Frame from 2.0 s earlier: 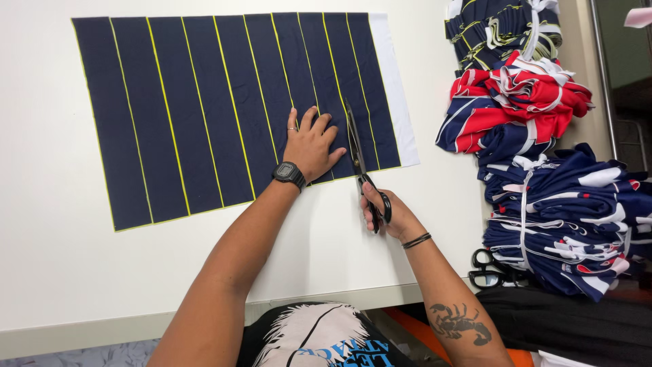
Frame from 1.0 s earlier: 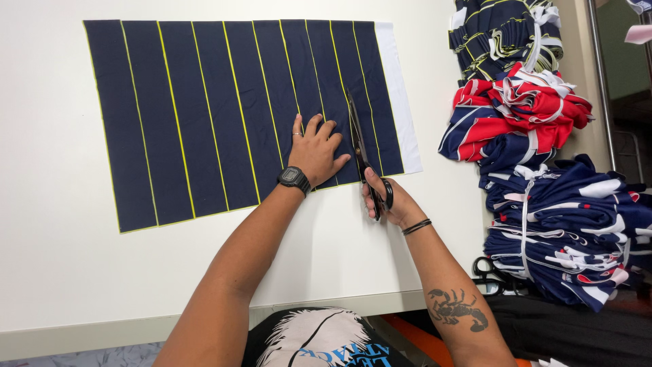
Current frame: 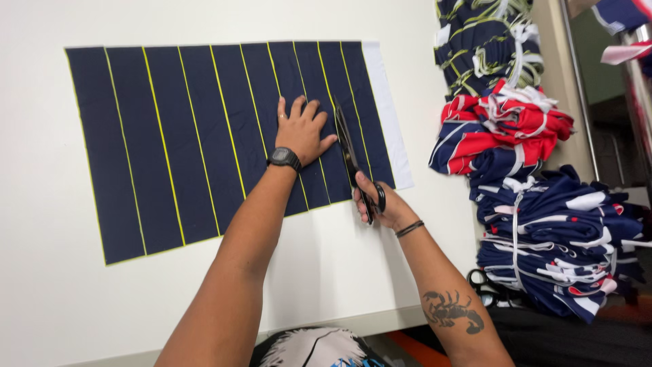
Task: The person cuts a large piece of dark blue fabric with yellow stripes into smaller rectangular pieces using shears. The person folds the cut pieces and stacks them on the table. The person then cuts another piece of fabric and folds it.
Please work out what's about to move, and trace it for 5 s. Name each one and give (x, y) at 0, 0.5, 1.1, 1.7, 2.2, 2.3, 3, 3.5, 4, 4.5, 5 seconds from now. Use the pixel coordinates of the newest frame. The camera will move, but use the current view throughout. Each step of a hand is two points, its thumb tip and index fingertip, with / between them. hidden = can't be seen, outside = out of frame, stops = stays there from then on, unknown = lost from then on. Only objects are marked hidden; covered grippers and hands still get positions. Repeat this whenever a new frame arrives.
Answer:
large black-handled shears: (352, 169) (348, 162) (346, 145) (347, 145) (340, 130) (341, 129) (335, 112) (334, 114) (333, 99) (332, 102) (410, 268)
left hand: (333, 140)/(323, 116) (332, 139)/(322, 116) (332, 136)/(323, 116) (329, 107)/(321, 87) (323, 109)/(316, 90) (323, 109)/(315, 90) (321, 108)/(313, 89) (322, 97)/(312, 82) (317, 87)/(309, 67) (318, 87)/(309, 66) (372, 125)/(367, 103)
right hand: (359, 173)/(356, 200) (349, 168)/(355, 193) (350, 146)/(350, 175) (350, 149)/(353, 179) (342, 130)/(346, 160) (341, 132)/(347, 160) (339, 114)/(342, 145) (336, 119)/(342, 147) (337, 102)/(340, 134) (335, 106)/(341, 132) (392, 296)/(396, 294)

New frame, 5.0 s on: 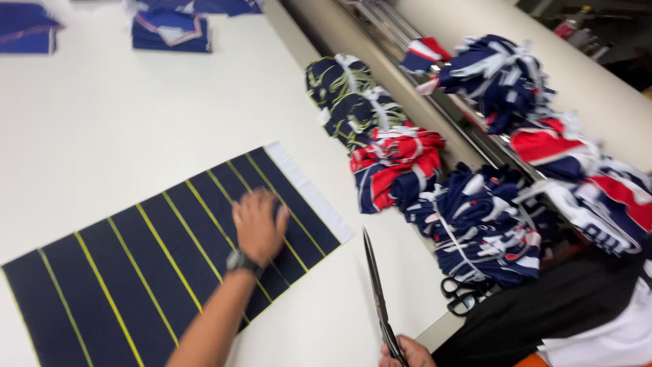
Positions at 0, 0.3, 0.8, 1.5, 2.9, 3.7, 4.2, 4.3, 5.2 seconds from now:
large black-handled shears: (383, 316) (371, 325) (375, 333) (352, 305) (353, 310) (343, 296) (342, 297) (342, 297) (334, 284)
left hand: (284, 213)/(273, 199) (335, 293)/(333, 289) (305, 277)/(301, 271) (304, 277)/(302, 272) (305, 278)/(300, 271) (305, 280)/(301, 273) (305, 279)/(301, 272) (306, 275)/(300, 272) (302, 264)/(290, 252)
right hand: (378, 352)/(384, 348) (380, 349)/(380, 361) (390, 346)/(390, 363) (367, 319)/(367, 336) (362, 324)/(369, 341) (351, 306)/(360, 323) (347, 311)/(357, 325) (349, 310)/(359, 325) (340, 292)/(348, 310)

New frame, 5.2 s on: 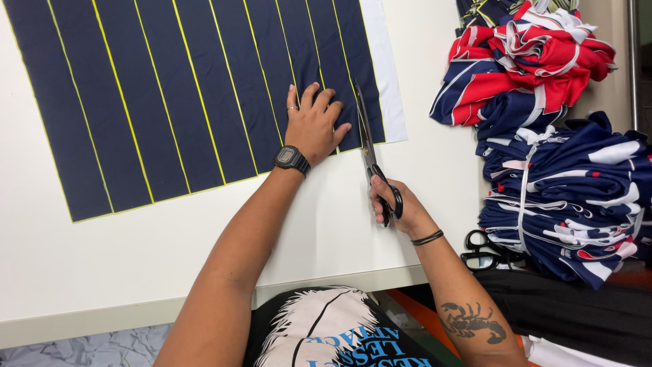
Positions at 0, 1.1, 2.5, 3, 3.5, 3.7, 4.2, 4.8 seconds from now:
large black-handled shears: (372, 165) (366, 141) (358, 114) (357, 97) (354, 84) (351, 76) (348, 72) (349, 58)
left hand: (347, 127)/(339, 106) (346, 128)/(337, 108) (339, 85)/(328, 55) (337, 81)/(326, 53) (337, 80)/(326, 52) (336, 80)/(325, 51) (336, 79)/(324, 53) (327, 43)/(316, 14)
right hand: (374, 176)/(374, 198) (368, 152)/(370, 175) (365, 123)/(365, 153) (359, 103)/(362, 133) (359, 90)/(360, 123) (355, 81)/(358, 114) (345, 85)/(356, 110) (351, 60)/(354, 95)

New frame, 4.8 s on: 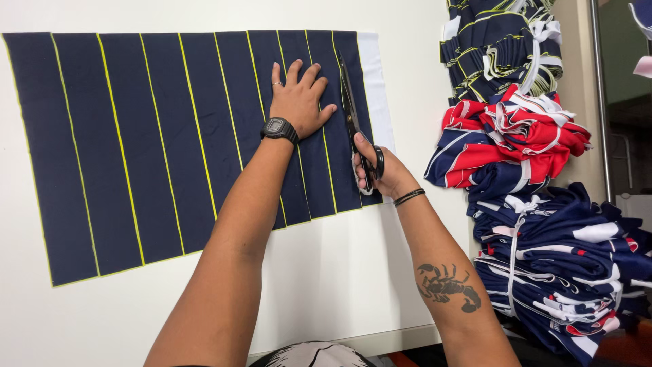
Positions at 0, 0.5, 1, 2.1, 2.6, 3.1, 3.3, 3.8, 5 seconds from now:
large black-handled shears: (354, 129) (353, 126) (351, 109) (347, 93) (403, 284) (398, 276) (395, 267) (393, 262) (391, 239)
left hand: (332, 109)/(322, 81) (333, 107)/(324, 79) (333, 108)/(323, 80) (334, 105)/(324, 76) (358, 113)/(355, 85) (367, 197)/(366, 189) stops
right hand: (357, 133)/(357, 163) (349, 137)/(357, 160) (354, 113)/(355, 145) (347, 101)/(353, 130) (415, 311)/(399, 319) (405, 296)/(394, 309) (403, 285)/(392, 300) (393, 279)/(393, 297) (395, 254)/(386, 274)

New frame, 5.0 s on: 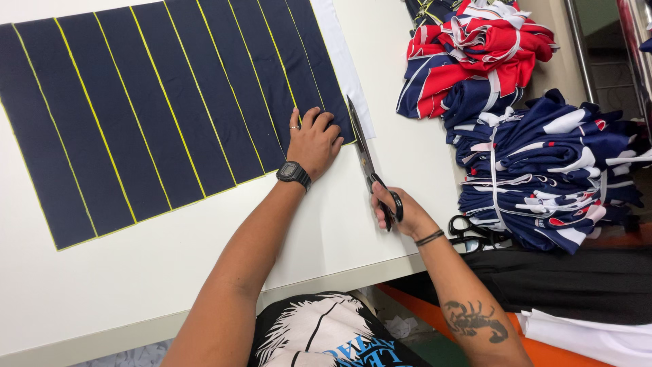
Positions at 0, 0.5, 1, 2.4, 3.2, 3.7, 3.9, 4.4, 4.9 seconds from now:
large black-handled shears: (371, 171) (366, 164) (362, 143) (355, 122) (349, 111) (340, 89) (341, 91) (336, 76) (332, 71)
left hand: (340, 139)/(336, 133) (340, 141)/(336, 134) (339, 140)/(335, 133) (334, 100)/(325, 78) (331, 84)/(320, 64) (320, 74)/(308, 51) (320, 74)/(309, 50) (319, 74)/(307, 50) (313, 42)/(299, 16)
right hand: (376, 184)/(375, 208) (365, 176)/(372, 196) (367, 152)/(366, 178) (359, 131)/(364, 157) (354, 119)/(359, 145) (347, 98)/(350, 128) (344, 102)/(352, 127) (340, 83)/(346, 113) (335, 78)/(343, 106)

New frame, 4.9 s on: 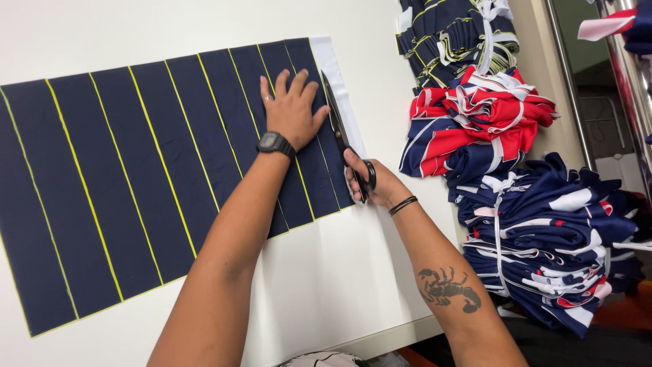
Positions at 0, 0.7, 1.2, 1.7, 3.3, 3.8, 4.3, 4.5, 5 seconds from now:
large black-handled shears: (343, 143) (339, 119) (336, 110) (334, 107) (432, 266) (429, 234) (417, 263) (408, 284) (408, 284)
white fabric strip: (343, 110) (343, 110) (343, 110) (343, 110) (353, 139) (296, 307) hidden hidden hidden
left hand: (326, 111)/(314, 86) (325, 115)/(313, 88) (325, 115)/(313, 88) (325, 114)/(312, 85) (368, 212)/(366, 193) (234, 348)/(246, 340) outside outside outside
right hand: (346, 151)/(351, 176) (345, 131)/(348, 160) (344, 120)/(347, 151) (336, 120)/(345, 144) (409, 285)/(409, 281) (412, 252)/(426, 262) unknown

